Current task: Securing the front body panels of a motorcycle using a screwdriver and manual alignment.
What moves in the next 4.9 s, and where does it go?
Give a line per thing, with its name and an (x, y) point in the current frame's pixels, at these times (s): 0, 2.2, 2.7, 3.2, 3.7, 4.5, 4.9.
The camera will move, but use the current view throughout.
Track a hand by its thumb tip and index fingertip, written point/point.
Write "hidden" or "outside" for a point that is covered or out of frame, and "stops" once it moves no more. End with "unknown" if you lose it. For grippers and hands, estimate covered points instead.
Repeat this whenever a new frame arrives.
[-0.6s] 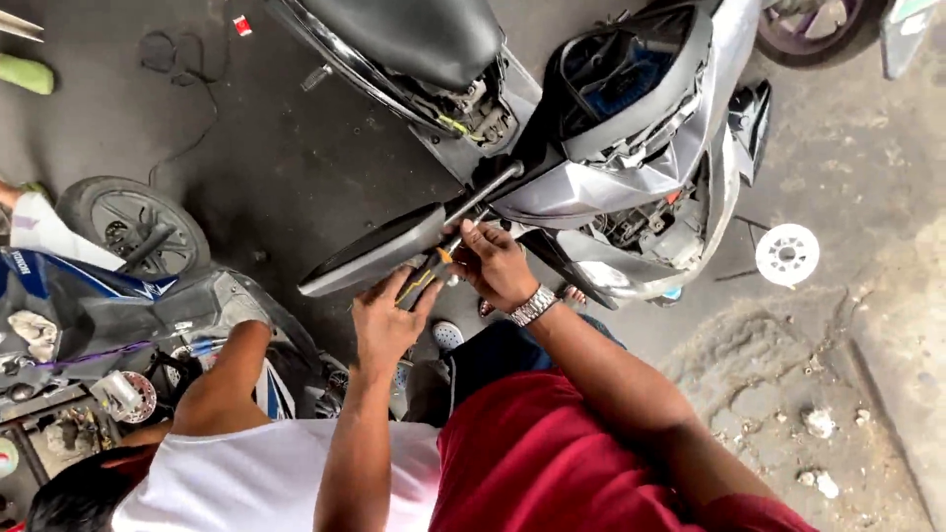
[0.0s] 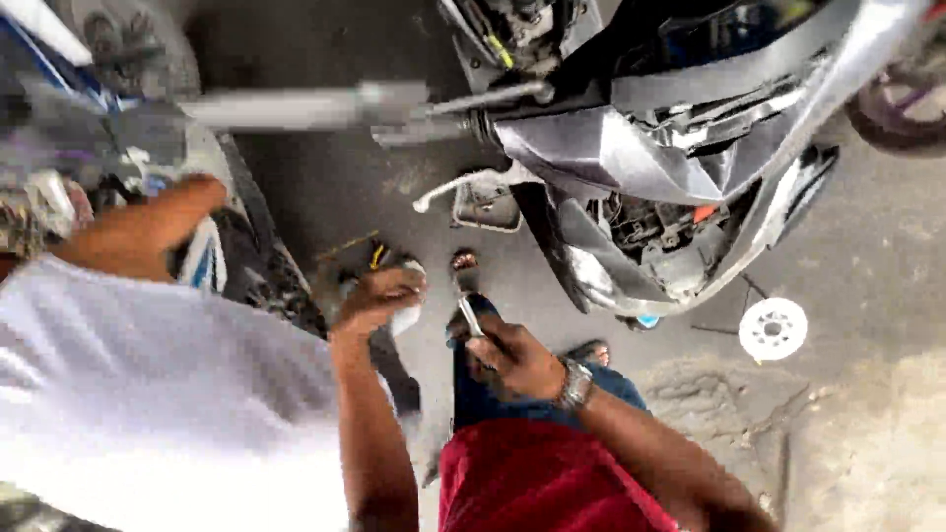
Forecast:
screwdriver with yellow and black handle: (475, 325) hidden hidden hidden (555, 274) (544, 296) (603, 323)
small metal screw: hidden hidden hidden hidden (518, 240) (515, 252) (570, 306)
left hand: (425, 297)/(423, 282) (496, 191)/(496, 191) (495, 207)/(501, 213) (518, 232)/(518, 229) (522, 237)/(524, 236) (517, 245)/(517, 244) (565, 295)/(562, 305)

